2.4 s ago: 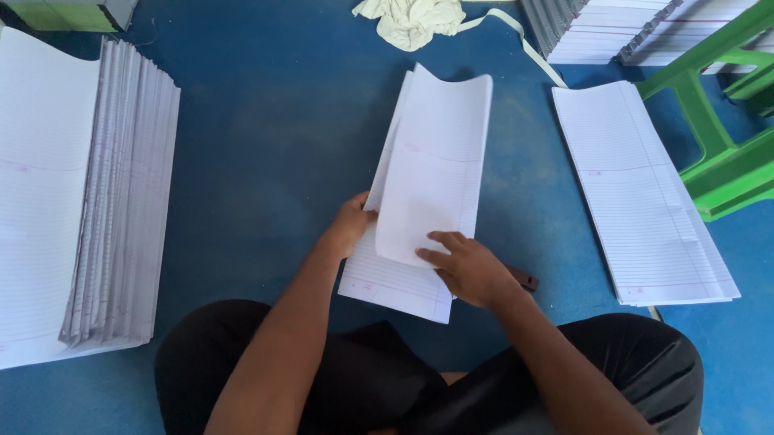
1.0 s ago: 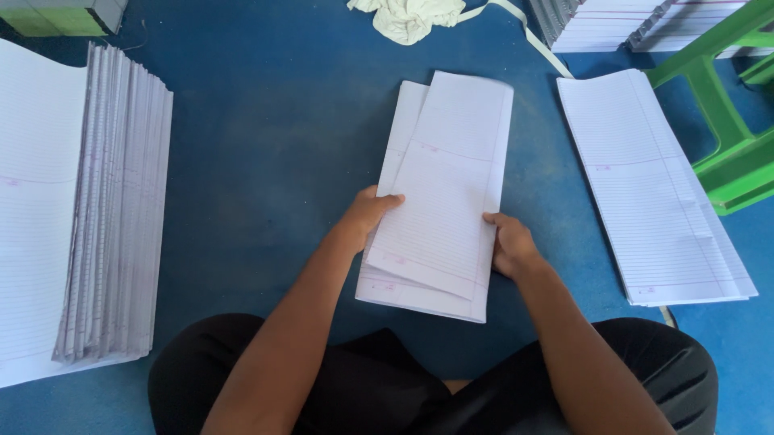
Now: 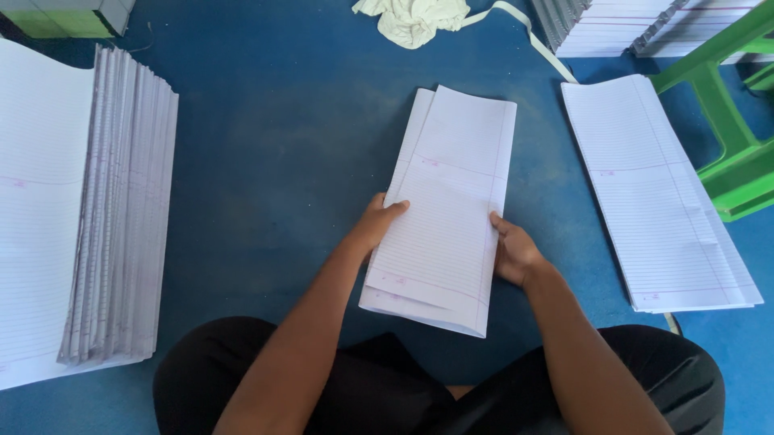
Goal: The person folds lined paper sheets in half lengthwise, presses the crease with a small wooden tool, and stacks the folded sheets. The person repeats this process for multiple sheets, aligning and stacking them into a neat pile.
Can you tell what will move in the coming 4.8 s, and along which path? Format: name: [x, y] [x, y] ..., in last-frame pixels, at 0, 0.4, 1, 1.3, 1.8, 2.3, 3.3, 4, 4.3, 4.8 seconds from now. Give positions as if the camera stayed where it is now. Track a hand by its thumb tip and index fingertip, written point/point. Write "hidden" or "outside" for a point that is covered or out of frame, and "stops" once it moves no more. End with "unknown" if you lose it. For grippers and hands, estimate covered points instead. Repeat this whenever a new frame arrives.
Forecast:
thin bundle of folded lined sheets: [445, 205] [440, 207] [434, 188] [453, 106] [454, 70] [438, 86] [446, 99] [449, 99] [443, 101] [415, 92]
left hand: [406, 202]/[400, 198] [403, 214]/[398, 207] [398, 195]/[398, 183] [390, 164]/[391, 147] [387, 101]/[373, 69] [362, 7]/outside [397, 27]/outside [391, 79]/[385, 46] [375, 80]/[371, 55] [344, 43]/[340, 20]
right hand: [494, 213]/[478, 224] [475, 213]/[474, 223] [467, 182]/[469, 182] [481, 141]/[479, 129] [491, 106]/[485, 92] [456, 151]/[460, 136] [459, 161]/[461, 147] [460, 161]/[459, 149] [454, 159]/[458, 142] [440, 191]/[438, 187]

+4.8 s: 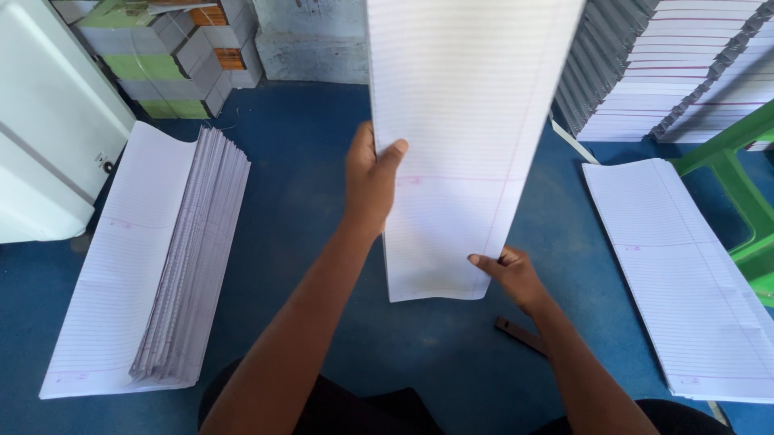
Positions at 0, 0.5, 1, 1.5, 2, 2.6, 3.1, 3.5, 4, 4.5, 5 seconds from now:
thin bundle of folded lined sheets: [453, 178] [411, 185] [403, 211] [402, 247] [392, 240] [360, 204] [190, 177] [85, 210] [46, 238] [75, 251] [65, 246]
left hand: [402, 144]/[401, 129] [367, 149]/[366, 139] [365, 183]/[363, 178] [364, 248]/[363, 243] [370, 255]/[367, 254] [331, 210]/[328, 193] [150, 188]/[153, 165] [42, 217]/[44, 195] [8, 250]/outside [40, 260]/[32, 236] [36, 254]/[32, 232]
right hand: [472, 260]/[471, 256] [458, 270]/[454, 259] [451, 282]/[450, 274] [443, 293]/[442, 285] [429, 287]/[431, 277] [385, 256]/[392, 244] [214, 247]/[226, 223] [107, 282]/[129, 252] [52, 322]/[88, 286] [84, 329]/[115, 300] [84, 326]/[114, 286]

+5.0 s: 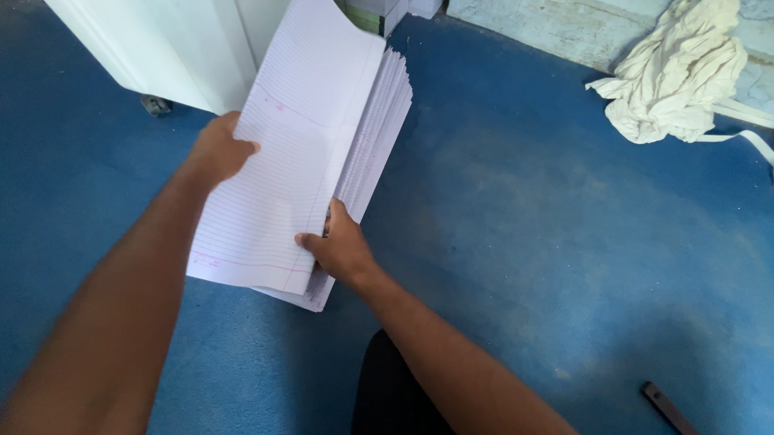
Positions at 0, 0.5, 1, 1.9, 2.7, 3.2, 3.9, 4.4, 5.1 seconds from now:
thin bundle of folded lined sheets: [288, 147] [273, 141] [255, 116] [357, 165] [352, 191] [343, 193] [319, 142] [296, 160] [303, 157]
left hand: [256, 144]/[253, 121] [239, 130]/[239, 113] [229, 70]/[226, 43] [383, 176]/[367, 172] [300, 197]/[297, 210] [294, 184]/[297, 194] [258, 141]/[258, 137] [244, 163]/[238, 160] [267, 176]/[241, 159]
right hand: [298, 234]/[320, 203] [290, 230]/[319, 197] [289, 235]/[308, 199] [399, 169]/[350, 168] [368, 204]/[367, 193] [371, 206]/[374, 194] [340, 177]/[359, 153] [314, 210]/[339, 177] [311, 216]/[348, 169]

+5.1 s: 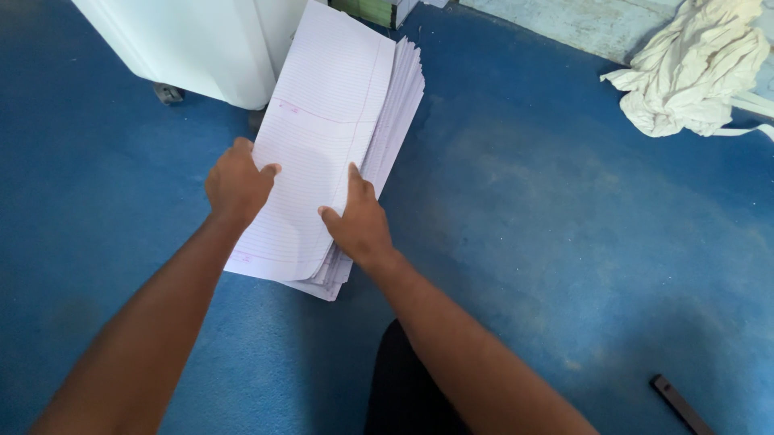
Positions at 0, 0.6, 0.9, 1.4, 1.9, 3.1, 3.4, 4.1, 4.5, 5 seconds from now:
thin bundle of folded lined sheets: [314, 151] [322, 147] [325, 146] [334, 155] stops
dark wooden creasing tool: [687, 410] [687, 410] [687, 410] [687, 410] [697, 428] outside stops
left hand: [277, 169]/[250, 152] [285, 174]/[255, 156] [289, 161]/[262, 127] [490, 178]/[491, 155] [604, 304]/[597, 285] [641, 432]/[660, 429] [689, 432]/[681, 422] outside outside outside
right hand: [322, 211]/[359, 164] [372, 201]/[391, 173] [481, 229]/[496, 202] [632, 361]/[636, 330] [689, 421]/[695, 411] outside outside outside outside outside

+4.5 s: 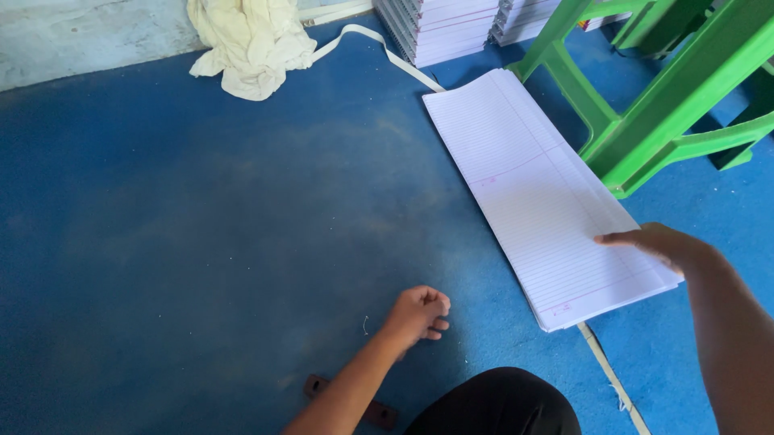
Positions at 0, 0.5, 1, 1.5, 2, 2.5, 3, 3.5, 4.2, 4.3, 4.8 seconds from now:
medium stack of lined sheets: [539, 196] [545, 193] [524, 193] [482, 201] [401, 198] [282, 229] [243, 245] [244, 248] [204, 263] stops
left hand: [445, 304]/[448, 304] [513, 290]/[489, 294] [506, 242]/[511, 245] [447, 241]/[445, 220] [338, 230]/[345, 206] [235, 303]/[230, 272] [207, 327]/[200, 310] [191, 321]/[177, 314] outside outside outside
right hand: [597, 246]/[614, 246] [611, 215]/[623, 219] [595, 223]/[598, 243] [515, 233]/[516, 238] [414, 231]/[423, 231] [312, 254]/[330, 244] [279, 276]/[297, 264] [298, 263]/[327, 249] [76, 305]/[103, 277] [26, 325]/[59, 296] outside

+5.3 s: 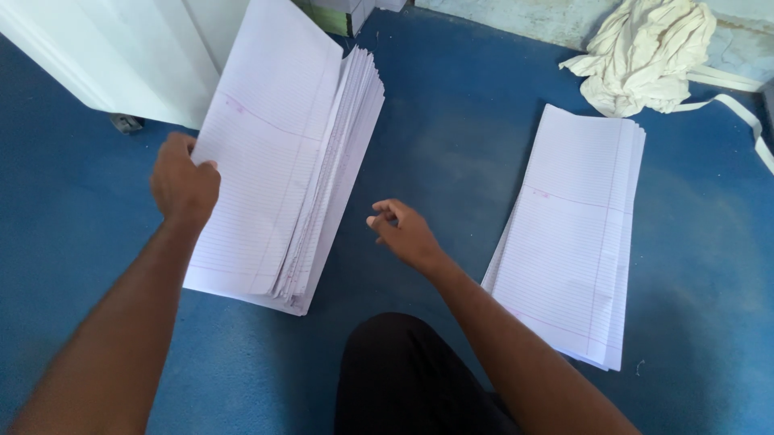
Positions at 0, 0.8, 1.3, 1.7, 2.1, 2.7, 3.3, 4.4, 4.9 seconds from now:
thin bundle of folded lined sheets: [260, 151] [243, 144] [242, 139] [265, 175] [275, 183] [273, 174] [269, 175] [296, 185] [321, 176]
thick stack of folded lined sheets: [314, 187] [314, 187] [314, 187] [314, 187] [314, 187] [314, 187] [302, 190] [308, 196] [331, 191]
left hand: [211, 165]/[196, 152] [197, 147]/[192, 113] [192, 114]/[189, 70] [229, 164]/[218, 171] [256, 183]/[232, 168] [254, 174]/[235, 167] [254, 179]/[249, 177] [274, 193]/[257, 197] [286, 166]/[291, 179]
right hand: [371, 217]/[375, 207] [336, 206]/[344, 199] [307, 177]/[296, 193] [297, 225]/[307, 224] [281, 237]/[302, 223] [290, 231]/[347, 201] [275, 227]/[310, 221] [322, 212]/[335, 223] [362, 175]/[366, 180]

